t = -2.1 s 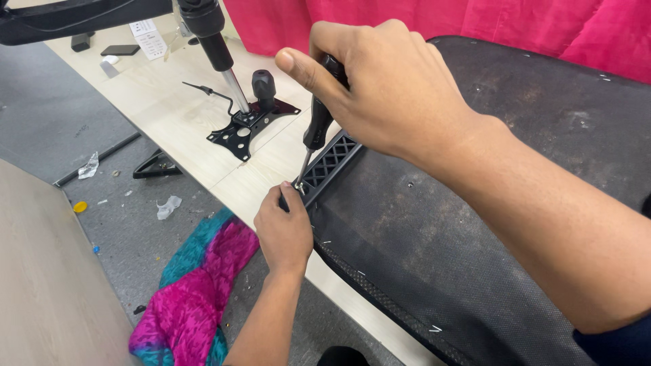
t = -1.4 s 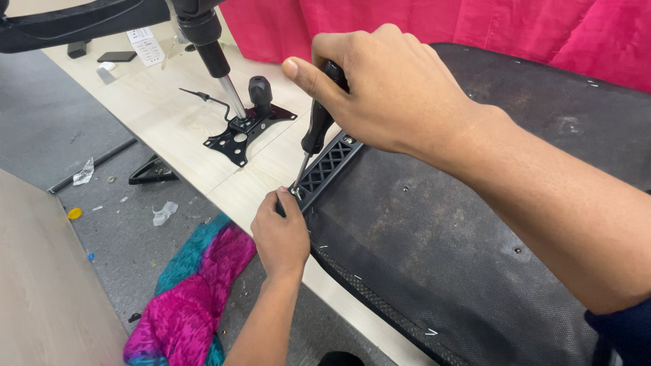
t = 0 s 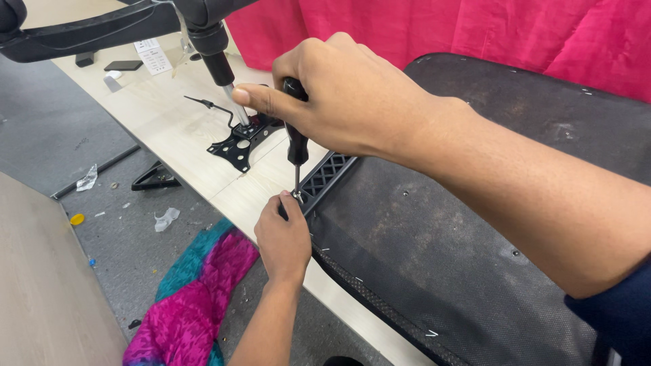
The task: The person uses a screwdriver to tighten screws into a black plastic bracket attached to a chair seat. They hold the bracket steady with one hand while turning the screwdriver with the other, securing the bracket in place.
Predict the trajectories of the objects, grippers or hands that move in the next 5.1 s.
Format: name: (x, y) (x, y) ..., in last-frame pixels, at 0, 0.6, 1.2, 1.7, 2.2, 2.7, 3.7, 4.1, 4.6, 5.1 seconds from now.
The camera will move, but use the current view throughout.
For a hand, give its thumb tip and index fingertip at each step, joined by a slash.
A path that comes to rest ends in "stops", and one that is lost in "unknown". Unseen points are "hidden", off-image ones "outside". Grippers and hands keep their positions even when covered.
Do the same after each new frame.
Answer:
black-handled screwdriver: (297, 140) (291, 136) (291, 139) (327, 129) (387, 150) (378, 153) (378, 153) (378, 148) (387, 125) (384, 124)
small metal screw: (298, 195) (300, 195) (298, 195) (298, 190) (299, 192) (300, 193) (299, 189) (292, 182) (286, 184) (281, 185)
left hand: (284, 190)/(293, 202) (289, 193)/(294, 201) (288, 196)/(289, 191) (297, 195)/(294, 183) (300, 197)/(299, 187) (307, 196)/(299, 194) (305, 197)/(302, 192) (300, 182)/(295, 181) (267, 186)/(269, 180) (278, 189)/(278, 182)
right hand: (259, 97)/(312, 114) (253, 89)/(282, 83) (250, 94)/(269, 83) (330, 76)/(336, 64) (427, 123)/(417, 131) (417, 132)/(410, 141) (416, 130)/(408, 143) (416, 123)/(409, 140) (437, 97)/(433, 126) (435, 96)/(431, 123)

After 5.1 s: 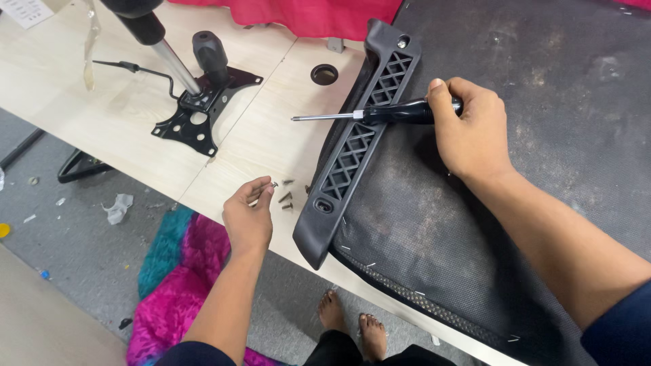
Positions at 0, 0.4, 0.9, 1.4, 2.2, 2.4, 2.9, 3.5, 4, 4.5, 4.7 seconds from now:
black-handled screwdriver: (379, 114) (385, 118) (387, 108) (395, 99) (393, 100) (393, 97) (395, 101) (400, 83) (386, 61) (345, 57) (342, 57)
left hand: (270, 189)/(270, 181) (272, 184)/(273, 178) (278, 188)/(278, 180) (277, 181)/(276, 174) (273, 181)/(271, 173) (272, 180)/(268, 172) (304, 151)/(310, 147) (334, 108)/(325, 138) (340, 128)/(318, 149) (345, 132)/(320, 155) (347, 132)/(324, 154)
right hand: (434, 81)/(431, 109) (443, 87)/(429, 106) (449, 76)/(433, 100) (459, 64)/(441, 90) (456, 61)/(441, 86) (455, 57)/(442, 87) (445, 55)/(441, 87) (456, 35)/(440, 63) outside/(420, 16) (327, 9)/(370, 4) (316, 11)/(344, 0)

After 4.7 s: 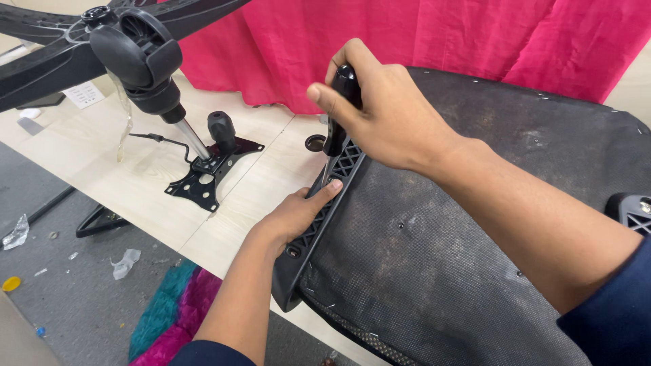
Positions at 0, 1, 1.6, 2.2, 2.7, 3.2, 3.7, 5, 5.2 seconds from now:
black-handled screwdriver: (337, 132) (347, 124) (343, 123) (344, 122) (345, 124) (342, 129) (342, 120) (345, 120) (338, 127)
left hand: (340, 184)/(316, 200) (336, 178)/(315, 198) (331, 177)/(316, 198) (329, 173)/(314, 198) (332, 174)/(314, 197) (333, 172)/(310, 199) (331, 173)/(312, 202) stops
right hand: (312, 95)/(337, 82) (327, 92)/(350, 70) (320, 79)/(355, 83) (328, 66)/(359, 70) (323, 69)/(352, 72) (319, 84)/(348, 85) (314, 72)/(361, 83) (325, 95)/(351, 97) (314, 108)/(350, 103)

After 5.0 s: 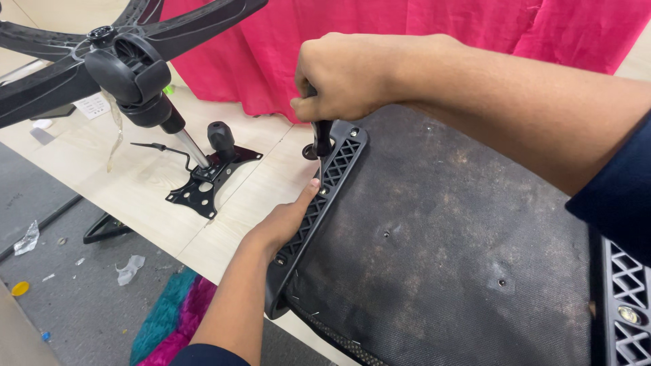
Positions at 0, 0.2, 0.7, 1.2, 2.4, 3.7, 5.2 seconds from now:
black-handled screwdriver: (322, 132) (316, 140) (325, 135) (323, 131) (336, 127) (320, 132) (321, 135)
left hand: (315, 182)/(300, 212) (314, 182)/(302, 213) (313, 183)/(301, 212) (314, 182)/(300, 211) (316, 182)/(300, 209) (315, 182)/(301, 208) (318, 174)/(306, 197)
right hand: (301, 109)/(328, 108) (291, 122)/(327, 114) (299, 110)/(335, 109) (292, 94)/(345, 93) (308, 78)/(364, 97) (295, 92)/(310, 79) (299, 88)/(310, 87)

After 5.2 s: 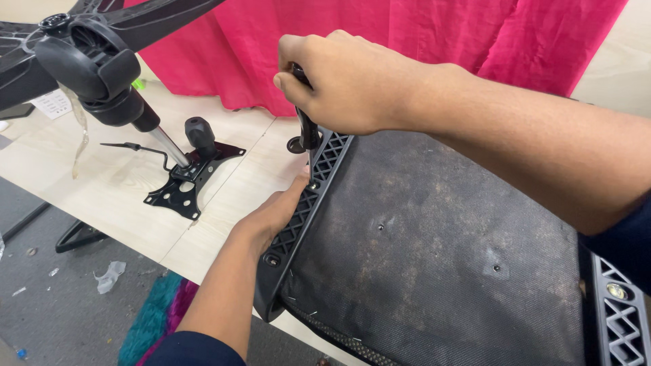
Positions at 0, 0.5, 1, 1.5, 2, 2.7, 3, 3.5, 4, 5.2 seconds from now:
black-handled screwdriver: (309, 129) (308, 130) (310, 129) (307, 129) (300, 132) (303, 135) (309, 139) (314, 133) (306, 136) (293, 144)
left hand: (306, 170)/(294, 195) (309, 166)/(295, 192) (310, 167)/(297, 189) (310, 168)/(299, 192) (311, 167)/(300, 182) (310, 166)/(300, 184) (309, 168)/(300, 180) (306, 169)/(298, 188) (309, 168)/(300, 189) (310, 166)/(300, 176)
right hand: (284, 79)/(295, 78) (280, 82)/(303, 90) (274, 84)/(309, 94) (271, 87)/(306, 95) (256, 89)/(298, 99) (274, 88)/(287, 88) (276, 102)/(303, 96) (294, 77)/(309, 84) (283, 87)/(296, 85) (250, 101)/(280, 99)

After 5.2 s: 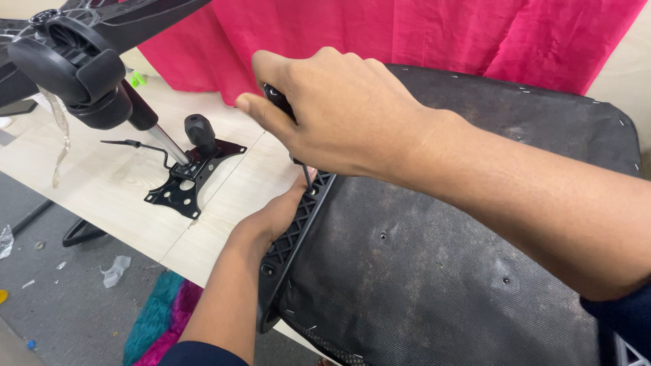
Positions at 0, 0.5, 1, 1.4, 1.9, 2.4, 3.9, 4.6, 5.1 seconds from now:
black-handled screwdriver: (294, 145) (298, 139) (311, 137) (306, 140) (307, 138) (314, 137) (313, 137) (303, 149) (302, 149)
left hand: (313, 165)/(303, 174) (314, 169)/(300, 184) (311, 169)/(300, 188) (312, 168)/(299, 189) (313, 172)/(300, 187) (313, 176)/(305, 182) (310, 174)/(322, 197) (316, 176)/(309, 170) (312, 175)/(309, 179)
right hand: (247, 99)/(280, 96) (262, 95)/(289, 79) (288, 78)/(303, 83) (276, 83)/(284, 80) (279, 79)/(292, 84) (281, 85)/(307, 88) (290, 87)/(303, 77) (278, 108)/(291, 101) (269, 98)/(285, 93)

